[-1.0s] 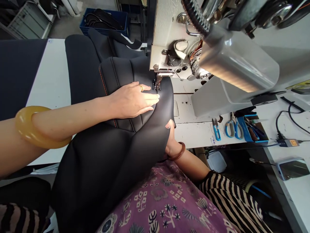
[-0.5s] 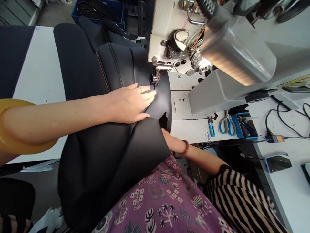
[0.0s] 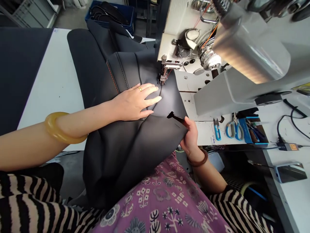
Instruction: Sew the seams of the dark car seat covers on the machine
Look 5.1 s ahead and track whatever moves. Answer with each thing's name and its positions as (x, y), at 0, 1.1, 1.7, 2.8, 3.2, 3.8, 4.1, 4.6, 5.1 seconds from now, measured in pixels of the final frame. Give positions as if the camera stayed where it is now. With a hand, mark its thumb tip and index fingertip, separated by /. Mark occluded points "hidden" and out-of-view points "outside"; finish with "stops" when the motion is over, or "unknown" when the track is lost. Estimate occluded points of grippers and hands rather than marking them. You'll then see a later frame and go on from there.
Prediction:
dark leather car seat cover: (133, 116) (141, 101) (144, 96) (132, 96) (128, 119) (136, 107) (141, 107) (144, 104) (143, 103)
left hand: (151, 109)/(159, 98) (154, 102)/(158, 99) (157, 96)/(160, 94) (143, 155)/(136, 149) (155, 188)/(139, 164) (148, 175)/(137, 165) (159, 106)/(158, 107) (153, 109)/(159, 96) (153, 103)/(159, 95)
right hand: (184, 117)/(176, 118) (198, 77)/(178, 95) (194, 70)/(176, 83) (189, 106)/(173, 105) unknown

